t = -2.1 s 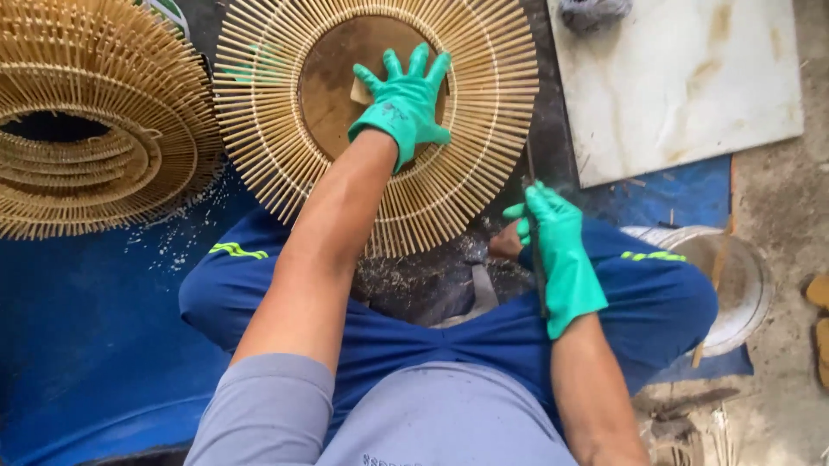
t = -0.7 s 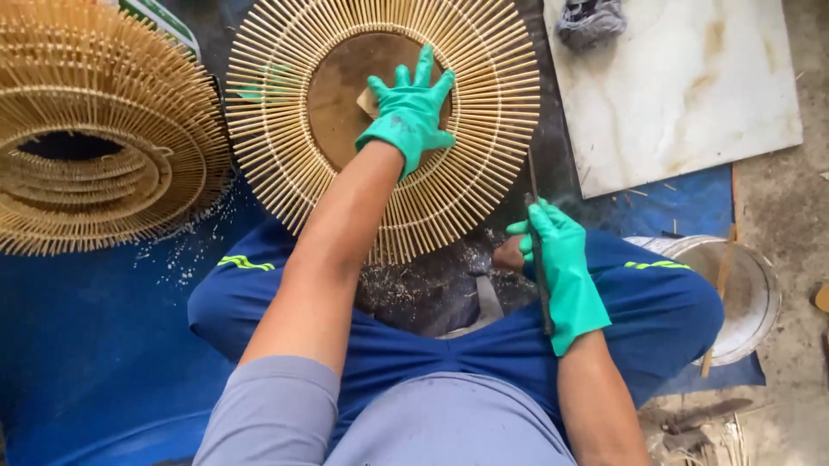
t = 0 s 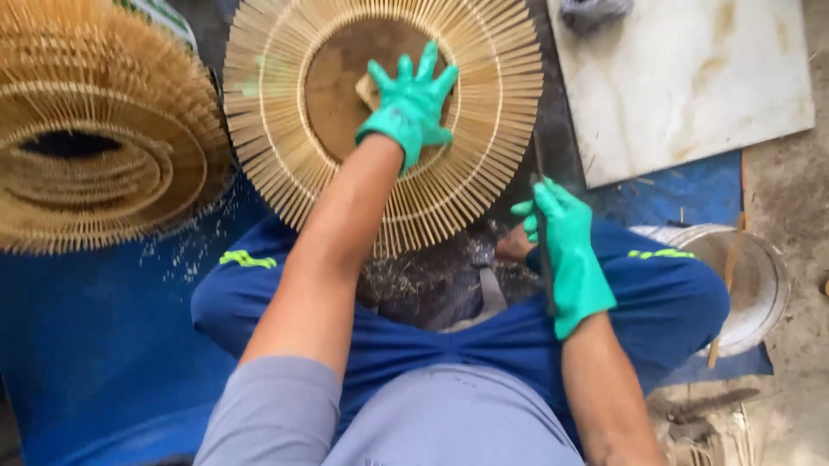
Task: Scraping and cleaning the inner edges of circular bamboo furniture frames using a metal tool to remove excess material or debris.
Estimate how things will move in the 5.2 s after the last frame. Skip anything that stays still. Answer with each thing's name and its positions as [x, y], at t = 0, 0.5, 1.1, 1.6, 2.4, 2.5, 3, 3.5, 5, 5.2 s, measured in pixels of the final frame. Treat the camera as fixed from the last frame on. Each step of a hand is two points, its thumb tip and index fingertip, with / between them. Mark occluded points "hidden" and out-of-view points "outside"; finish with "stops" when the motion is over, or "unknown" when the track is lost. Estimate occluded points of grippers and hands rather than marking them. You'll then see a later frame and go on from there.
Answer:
long metal scraping blade: [541, 223] [548, 219] [530, 223] [537, 236] [543, 224] [541, 222] [532, 243] [533, 229] [544, 221] [545, 217]
left hand: [447, 147]/[457, 69] [447, 149]/[457, 79] [454, 143]/[453, 56] [456, 139]/[449, 50] [452, 143]/[452, 57] [452, 146]/[453, 57] [452, 141]/[452, 61] [449, 149]/[455, 63] [449, 151]/[461, 64] [445, 155]/[464, 68]
right hand: [540, 189]/[537, 181] [547, 184]/[541, 176] [543, 202]/[538, 196] [537, 210]/[527, 210] [541, 189]/[541, 179] [540, 187]/[540, 176] [526, 204]/[523, 196] [538, 189]/[534, 183] [543, 185]/[539, 178] [545, 184]/[547, 172]

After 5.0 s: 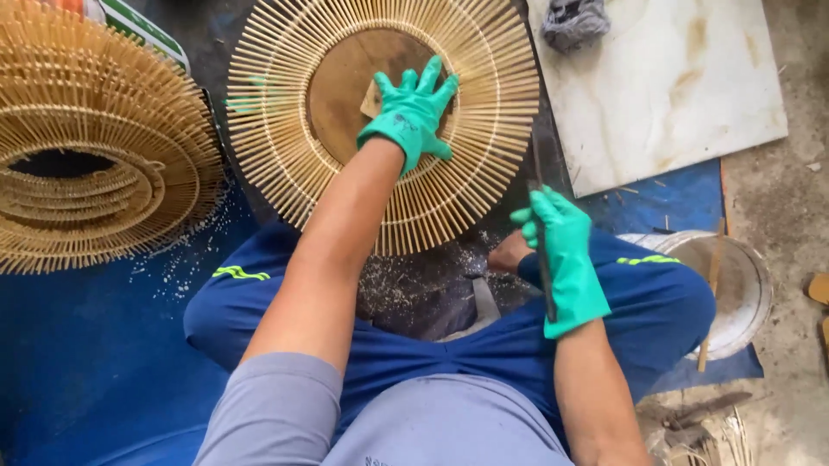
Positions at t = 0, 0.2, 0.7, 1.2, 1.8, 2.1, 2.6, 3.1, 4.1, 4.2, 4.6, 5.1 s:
long metal scraping blade: [541, 229] [543, 225] [541, 230] [529, 237] [539, 229] [530, 227] [541, 229] [527, 242] [534, 236] [539, 214] [533, 230] [534, 241]
left hand: [446, 162]/[457, 78] [443, 166]/[460, 82] [442, 168]/[464, 95] [447, 161]/[460, 83] [446, 160]/[457, 84] [442, 164]/[458, 87] [438, 164]/[463, 91] [447, 161]/[459, 83] [443, 163]/[458, 87] [441, 165]/[460, 91] [438, 167]/[461, 94] [444, 158]/[456, 80]
right hand: [540, 194]/[536, 187] [542, 193]/[543, 181] [532, 195]/[530, 187] [536, 206]/[528, 203] [537, 199]/[534, 193] [539, 197]/[535, 192] [536, 189]/[536, 183] [534, 208]/[528, 204] [533, 201]/[526, 201] [534, 196]/[530, 194] [533, 196]/[532, 189] [534, 208]/[527, 205]

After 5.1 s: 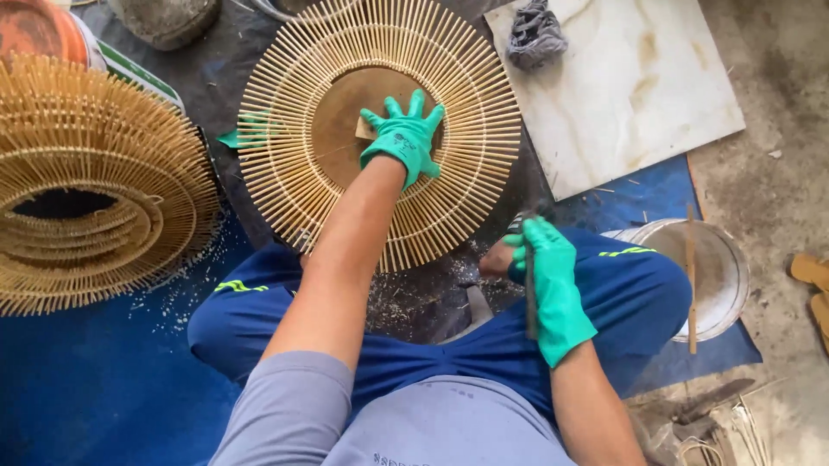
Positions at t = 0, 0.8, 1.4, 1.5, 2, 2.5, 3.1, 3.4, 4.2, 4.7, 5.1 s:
long metal scraping blade: [530, 256] [526, 237] [530, 240] [532, 232] [522, 263] [537, 239] [526, 239] [522, 267] [517, 259] [528, 243] [527, 249]
right hand: [527, 225]/[520, 222] [516, 221]/[517, 212] [527, 208]/[525, 205] [530, 203]/[527, 199] [522, 230]/[519, 226] [531, 211]/[529, 207] [519, 208]/[515, 202] [517, 236]/[514, 230] [524, 226]/[515, 227] [529, 218]/[523, 218] [527, 223]/[521, 221]

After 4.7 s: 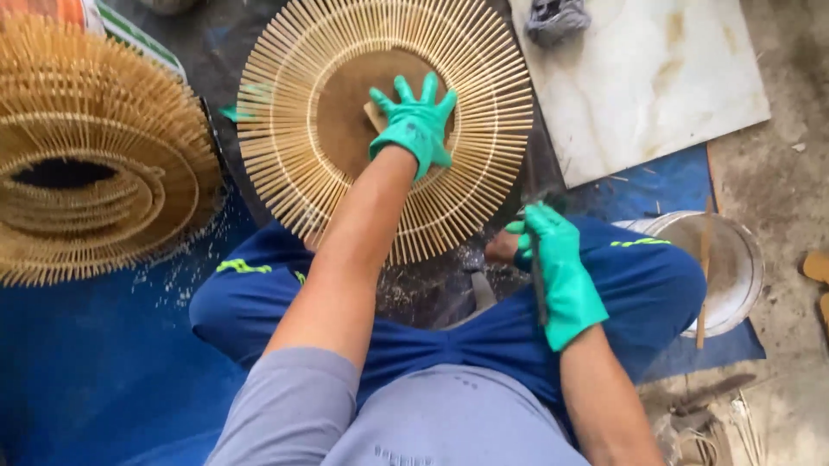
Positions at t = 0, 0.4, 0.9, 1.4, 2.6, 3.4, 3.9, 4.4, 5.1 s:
long metal scraping blade: [535, 238] [534, 245] [540, 241] [530, 255] [538, 237] [531, 248] [541, 236] [533, 229] [540, 238]
right hand: [538, 213]/[531, 212] [535, 218]/[529, 215] [541, 203]/[536, 202] [524, 223]/[518, 224] [541, 200]/[538, 195] [537, 212]/[536, 208] [536, 203]/[533, 200] [526, 204]/[523, 193] [534, 202]/[529, 200]

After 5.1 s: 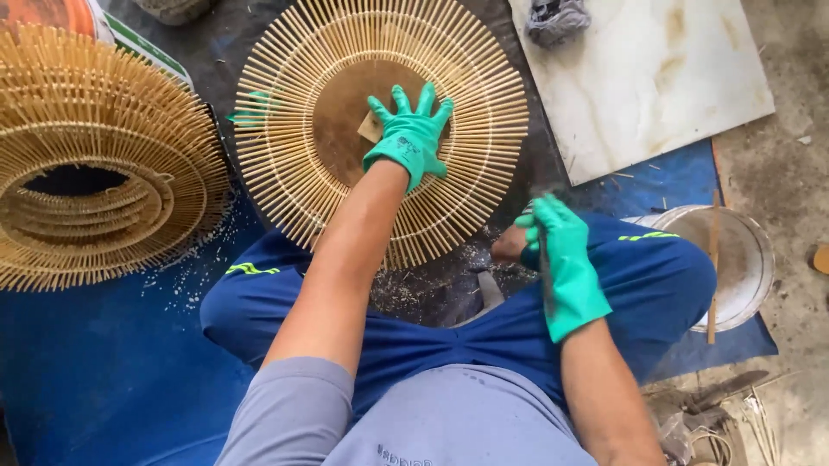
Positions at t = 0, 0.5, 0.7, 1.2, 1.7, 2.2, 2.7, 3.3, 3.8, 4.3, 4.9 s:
round bamboo spoke frame with wooden center disc: [380, 124] [379, 124] [377, 122] [375, 122] [373, 126] [371, 117] [372, 121] [366, 112] [368, 117] [369, 116] [375, 116]
long metal scraping blade: [543, 237] [549, 205] [543, 214] [521, 241] [547, 228] [536, 227] [538, 224] [525, 222] [528, 220] [531, 219] [541, 219]
left hand: [444, 178]/[449, 98] [437, 184]/[452, 104] [435, 183]/[451, 106] [437, 180]/[446, 101] [441, 170]/[443, 97] [438, 171]/[442, 93] [437, 176]/[445, 97] [417, 167]/[344, 117] [416, 172]/[348, 116] [415, 177]/[350, 116] [413, 184]/[355, 119]
right hand: [535, 201]/[531, 199] [539, 191]/[539, 182] [534, 190]/[534, 180] [521, 207]/[517, 208] [546, 209]/[540, 204] [535, 199]/[534, 189] [528, 192]/[525, 184] [518, 197]/[514, 192] [520, 199]/[522, 189] [530, 193]/[529, 183] [535, 190]/[537, 180]

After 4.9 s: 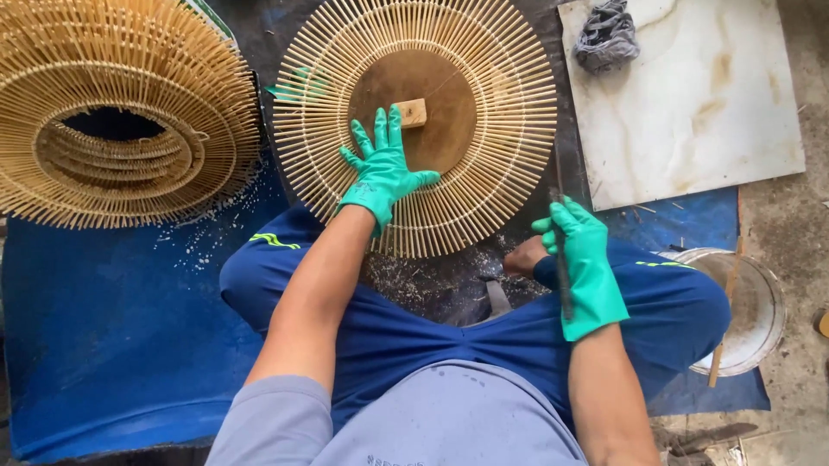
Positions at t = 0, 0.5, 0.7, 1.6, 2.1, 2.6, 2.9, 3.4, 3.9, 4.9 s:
long metal scraping blade: [561, 236] [564, 232] [565, 232] [562, 234] [562, 229] [562, 231] [548, 224] stops
left hand: [439, 183]/[393, 112] [434, 183]/[396, 106] [433, 183]/[399, 104] [440, 156]/[406, 88] [425, 160]/[401, 92] [441, 161]/[400, 110] [446, 155]/[399, 111] [429, 157]/[391, 116] [430, 163]/[395, 130] [415, 172]/[385, 138]

